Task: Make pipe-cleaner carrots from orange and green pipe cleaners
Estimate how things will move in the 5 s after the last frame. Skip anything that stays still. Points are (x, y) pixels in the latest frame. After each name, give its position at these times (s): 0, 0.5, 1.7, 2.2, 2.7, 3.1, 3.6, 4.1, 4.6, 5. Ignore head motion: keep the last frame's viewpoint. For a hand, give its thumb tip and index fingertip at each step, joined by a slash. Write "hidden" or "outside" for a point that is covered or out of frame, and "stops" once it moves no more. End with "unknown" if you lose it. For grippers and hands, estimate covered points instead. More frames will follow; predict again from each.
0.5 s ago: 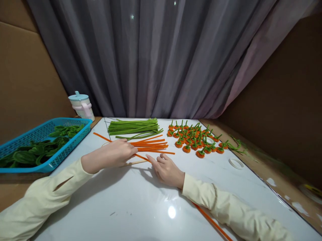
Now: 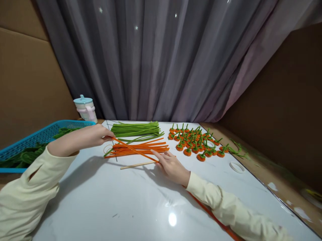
long orange pipe cleaner: (153, 159) (165, 142) (160, 117) (131, 133) (129, 136) (141, 138) stops
wooden stick: (138, 165) (138, 165) (138, 165) (138, 165) (144, 166) (158, 180) (155, 180) (161, 178) (161, 176) (166, 175)
right hand: (157, 162)/(152, 150) (190, 139)/(184, 139) (171, 111)/(154, 102) (135, 165)/(133, 164) (142, 169)/(137, 169) (141, 181)/(144, 182) (141, 180)/(145, 183) (143, 180)/(149, 183) (149, 174)/(151, 180) (151, 175)/(150, 178)

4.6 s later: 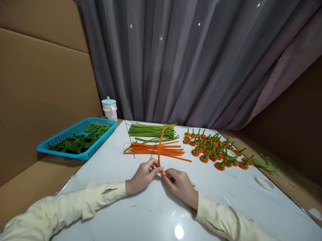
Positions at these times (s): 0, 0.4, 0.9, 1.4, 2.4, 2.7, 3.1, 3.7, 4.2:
wooden stick: (175, 179) (180, 180) (181, 179) (182, 179) (184, 175) (181, 176) (178, 175) (169, 167) (183, 177)
left hand: (162, 167)/(160, 169) (164, 167)/(159, 170) (166, 172)/(160, 172) (167, 175)/(161, 175) (166, 166)/(165, 176) (165, 164)/(165, 175) (164, 166)/(163, 178) (162, 167)/(157, 174) (161, 169)/(157, 177)
right hand: (165, 175)/(167, 181) (168, 176)/(165, 179) (169, 182)/(158, 176) (166, 183)/(162, 182) (170, 175)/(165, 171) (169, 173)/(163, 168) (170, 172)/(163, 164) (169, 169)/(166, 162) (163, 177)/(163, 178)

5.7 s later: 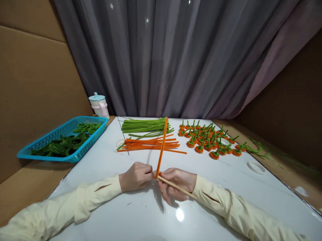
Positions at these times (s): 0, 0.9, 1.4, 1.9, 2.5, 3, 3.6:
long orange pipe cleaner: (164, 139) (150, 139) (155, 138) (173, 138) (175, 137) stops
left hand: (150, 174)/(152, 179) (153, 177)/(161, 177) (156, 177)/(150, 185) (158, 179)/(150, 186) (158, 175)/(152, 184) (159, 172)/(154, 180) (157, 173)/(156, 179)
right hand: (159, 174)/(162, 190) (160, 175)/(167, 185) (159, 177)/(165, 188) (156, 184)/(164, 192) (159, 182)/(160, 182) (163, 178)/(163, 178) (157, 180)/(161, 180)

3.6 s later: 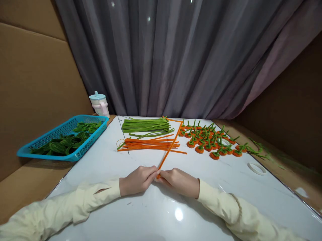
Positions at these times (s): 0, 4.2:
long orange pipe cleaner: (176, 136) (165, 138)

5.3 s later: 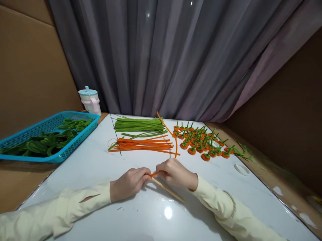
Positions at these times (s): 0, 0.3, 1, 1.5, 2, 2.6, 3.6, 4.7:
long orange pipe cleaner: (175, 139) (173, 143) (171, 145) (168, 143) (173, 147) (184, 143) (185, 162) (235, 178)
wooden stick: (167, 189) (168, 185) (170, 189) (175, 168) (167, 162) (192, 185) (190, 185) (182, 167)
left hand: (149, 175)/(150, 179) (149, 177)/(151, 178) (150, 183)/(160, 180) (152, 154)/(154, 158) (158, 146)/(156, 152) (165, 156)/(159, 166) (162, 170)/(160, 168) (167, 156)/(160, 166)
right hand: (162, 173)/(157, 177) (154, 176)/(152, 181) (152, 179)/(154, 185) (155, 164)/(151, 170) (167, 165)/(166, 174) (187, 154)/(180, 160) (153, 181)/(160, 190) (186, 160)/(178, 164)

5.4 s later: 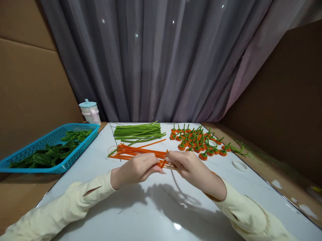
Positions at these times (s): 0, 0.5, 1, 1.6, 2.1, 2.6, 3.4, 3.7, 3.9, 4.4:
long orange pipe cleaner: (165, 161) (217, 169) (162, 175) (206, 205) (198, 204) (198, 207) stops
wooden stick: (176, 169) (179, 179) (184, 188) (188, 192) (174, 176) (175, 178) (175, 181) stops
left hand: (162, 169)/(160, 169) (164, 175)/(163, 175) (163, 181)/(160, 179) (163, 178)/(160, 177) (157, 169)/(154, 171) (157, 172)/(155, 174) (157, 174)/(156, 175) stops
right hand: (176, 161)/(175, 168) (161, 168)/(168, 171) (159, 168)/(169, 180) (164, 170)/(167, 183) (157, 166)/(160, 174) (160, 169)/(160, 175) (160, 172)/(158, 177) stops

